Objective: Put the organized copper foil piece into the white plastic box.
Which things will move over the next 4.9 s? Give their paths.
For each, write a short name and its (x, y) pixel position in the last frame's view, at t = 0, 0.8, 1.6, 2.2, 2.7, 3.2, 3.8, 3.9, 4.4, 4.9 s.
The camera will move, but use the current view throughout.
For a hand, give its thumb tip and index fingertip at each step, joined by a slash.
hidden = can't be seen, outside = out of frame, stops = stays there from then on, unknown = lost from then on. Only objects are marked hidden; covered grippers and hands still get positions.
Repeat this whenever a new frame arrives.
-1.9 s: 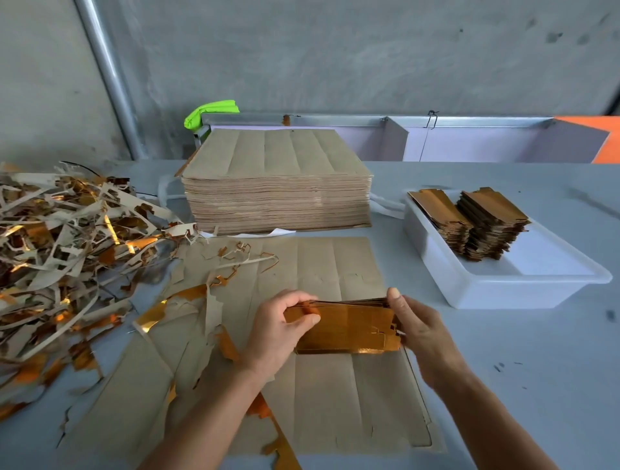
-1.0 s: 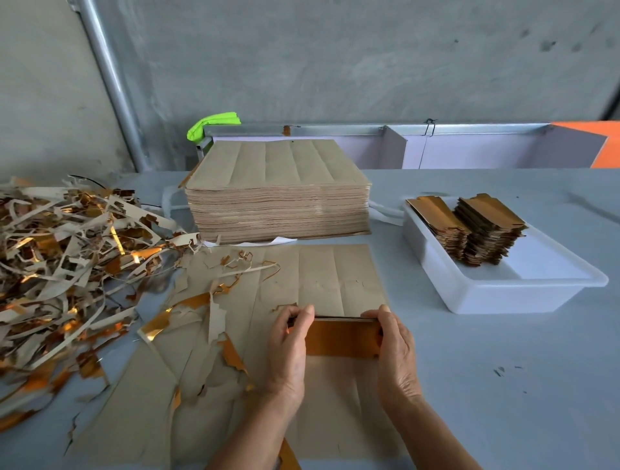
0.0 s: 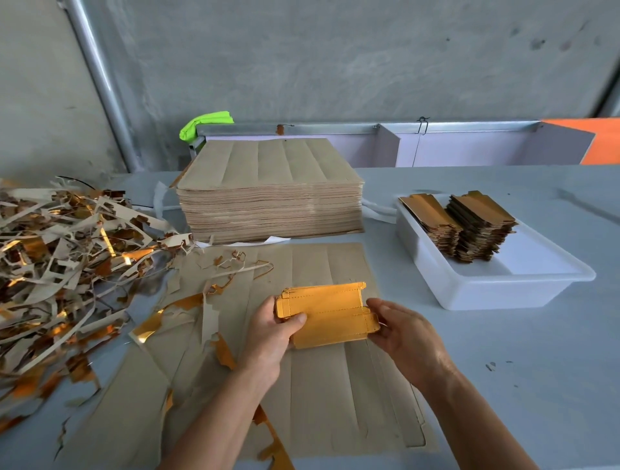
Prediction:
small stack of copper foil pieces: (326, 314) (345, 310) (400, 269) (481, 241) (468, 261) (458, 265) (453, 263) (452, 262) (455, 264) (463, 266)
left hand: (305, 314)/(300, 301) (322, 320)/(314, 301) (380, 274)/(380, 263) (418, 248)/(421, 248) (411, 262)/(413, 261) (401, 266)/(403, 265) (399, 271)/(400, 270) (398, 272)/(399, 271) (397, 274)/(398, 273) (396, 278)/(396, 277)
right hand: (378, 309)/(362, 303) (368, 315)/(369, 302) (417, 274)/(415, 266) (498, 258)/(499, 250) (485, 281)/(475, 272) (480, 291)/(467, 283) (465, 276)/(464, 276) (464, 278)/(457, 268) (451, 279)/(457, 261) (451, 278)/(455, 269)

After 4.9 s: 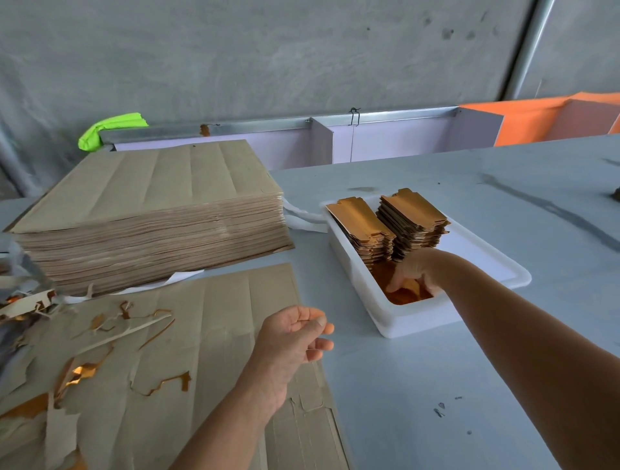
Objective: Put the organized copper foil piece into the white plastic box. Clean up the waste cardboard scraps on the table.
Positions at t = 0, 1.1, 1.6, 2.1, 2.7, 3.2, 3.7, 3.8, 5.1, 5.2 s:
small stack of copper foil pieces: (399, 285) (412, 253) (408, 240) (416, 286) (411, 296) stops
bunch of cardboard and foil scraps: (60, 431) (60, 431) (60, 431) (60, 431) (60, 431) (60, 431) outside outside (70, 407) (62, 416)
left hand: (321, 318)/(323, 315) (388, 223)/(376, 222) (374, 232)/(367, 231) (360, 252)/(367, 239) (364, 259)/(368, 245) (268, 304)/(269, 285) outside/(128, 462) outside (55, 430)/(22, 344) (49, 433)/(42, 343)
right hand: (389, 297)/(393, 281) (395, 253)/(383, 236) (429, 246)/(422, 234) (427, 282)/(421, 267) (422, 294)/(428, 275) (424, 255)/(427, 262) outside outside (36, 387)/(52, 383) (13, 409)/(8, 414)

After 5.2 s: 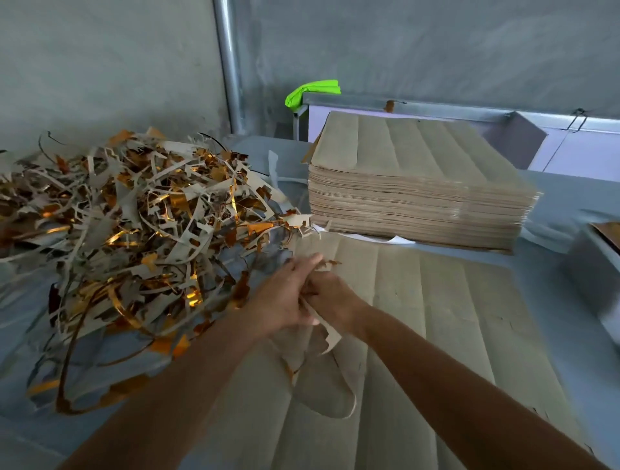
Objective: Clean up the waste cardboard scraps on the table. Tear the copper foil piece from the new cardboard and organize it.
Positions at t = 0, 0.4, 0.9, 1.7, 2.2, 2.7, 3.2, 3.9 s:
bunch of cardboard and foil scraps: (312, 312) (212, 195) hidden hidden hidden hidden hidden hidden
die-cut foil-backed cardboard sheet: (387, 368) (387, 368) (387, 368) (387, 368) (387, 368) (387, 368) (373, 351) (373, 358)
left hand: (317, 321)/(321, 254) (209, 192)/(213, 183) (139, 240)/(128, 197) (211, 264)/(216, 240) (335, 286)/(332, 275) outside/(550, 438) outside (597, 453)/outside
right hand: (305, 293)/(296, 294) (317, 239)/(310, 234) (372, 289)/(368, 284) (498, 380)/(492, 375) (547, 385)/(539, 367) (592, 414)/(582, 384) outside outside

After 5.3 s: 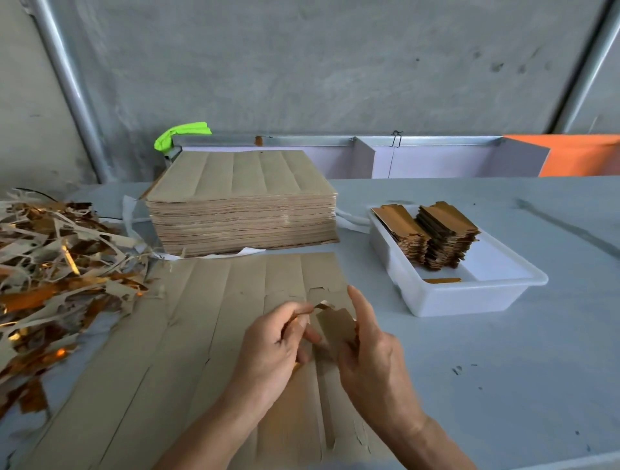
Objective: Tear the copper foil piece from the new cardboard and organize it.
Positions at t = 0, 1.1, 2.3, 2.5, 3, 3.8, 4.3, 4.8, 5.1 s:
die-cut foil-backed cardboard sheet: (223, 354) (208, 351) (217, 357) (212, 362) (217, 356) (225, 358) (225, 354) (227, 349) (225, 344)
bunch of die-cut pieces with brown backs: (337, 329) (356, 352) (368, 349) (378, 341) (321, 268) (323, 294) (321, 319) (339, 319) (326, 328)
left hand: (309, 308)/(324, 311) (280, 328)/(280, 315) (226, 252)/(228, 253) (236, 256)/(238, 261) (276, 287)/(279, 292) (288, 277)/(293, 293) (321, 281)/(300, 295) (311, 290)/(303, 303) (328, 270)/(306, 287)
right hand: (336, 333)/(343, 281) (371, 375)/(368, 348) (372, 333)/(364, 336) (388, 318)/(382, 308) (313, 289)/(308, 278) (326, 294)/(314, 281) (317, 284)/(316, 304) (342, 295)/(338, 294) (315, 303)/(311, 302)

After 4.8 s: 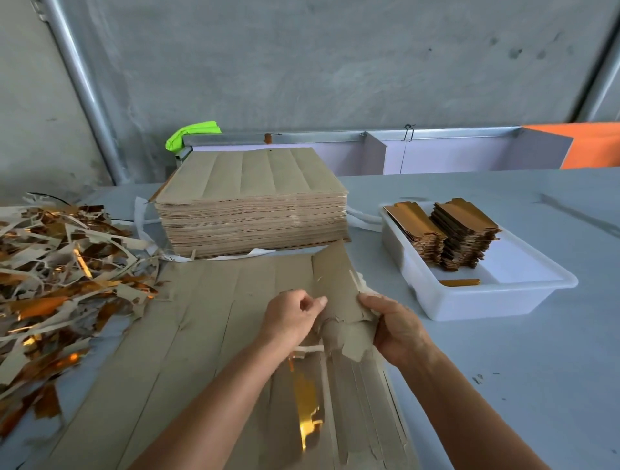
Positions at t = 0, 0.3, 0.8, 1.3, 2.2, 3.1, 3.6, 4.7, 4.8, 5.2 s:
die-cut foil-backed cardboard sheet: (237, 354) (236, 349) (235, 344) (223, 343) (227, 327) (228, 334) (231, 331) stops
bunch of die-cut pieces with brown backs: (351, 325) (337, 335) (328, 317) (346, 299) (307, 230) (305, 248) (318, 266) (304, 262) (310, 258) (348, 255)
left hand: (322, 294)/(314, 307) (339, 274)/(316, 291) (305, 285)/(317, 295) (269, 282)/(280, 284) (284, 259)/(278, 269) (284, 251)/(288, 261) (288, 258)/(282, 265) (285, 240)/(278, 255) (259, 230)/(267, 252) (231, 224)/(248, 244)
right hand: (354, 299)/(350, 298) (326, 308)/(322, 307) (318, 282)/(317, 296) (362, 308)/(359, 307) (305, 249)/(302, 246) (310, 257)/(302, 259) (303, 257)/(293, 258) (303, 245)/(297, 233) (315, 245)/(308, 226) (357, 243)/(350, 226)

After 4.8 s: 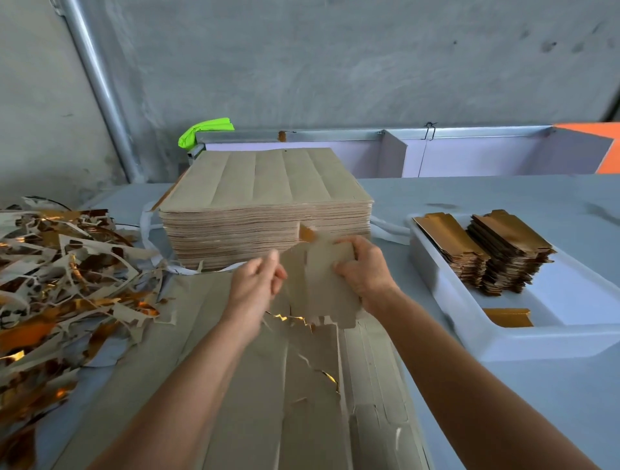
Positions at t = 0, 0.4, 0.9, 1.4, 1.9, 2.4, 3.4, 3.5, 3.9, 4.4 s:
die-cut foil-backed cardboard sheet: (242, 368) (239, 367) (239, 364) (239, 370) (239, 370) (220, 387) (232, 393) (236, 396) (235, 396) (232, 409)
bunch of die-cut pieces with brown backs: (331, 281) (374, 276) (304, 269) (329, 283) (371, 276) (339, 260) (354, 284) (337, 311) (316, 367) (306, 397)
thin foil-tipped offcut strip: hidden (247, 222) (250, 246) (255, 269) (211, 268) hidden hidden hidden hidden hidden
left hand: (274, 248)/(283, 275) (242, 242)/(261, 266) (241, 250)/(260, 276) (209, 254)/(231, 266) (186, 274)/(177, 303) (301, 311)/(276, 313) (278, 287)/(285, 306) (279, 286)/(288, 299) (258, 282)/(268, 295) (239, 276)/(251, 288)
right hand: (338, 265)/(331, 243) (386, 263)/(378, 243) (304, 258)/(303, 262) (343, 277)/(339, 277) (391, 269)/(376, 248) (352, 256)/(340, 233) (369, 276)/(353, 258) (325, 289)/(317, 290) (291, 335)/(298, 336) (295, 375)/(306, 365)

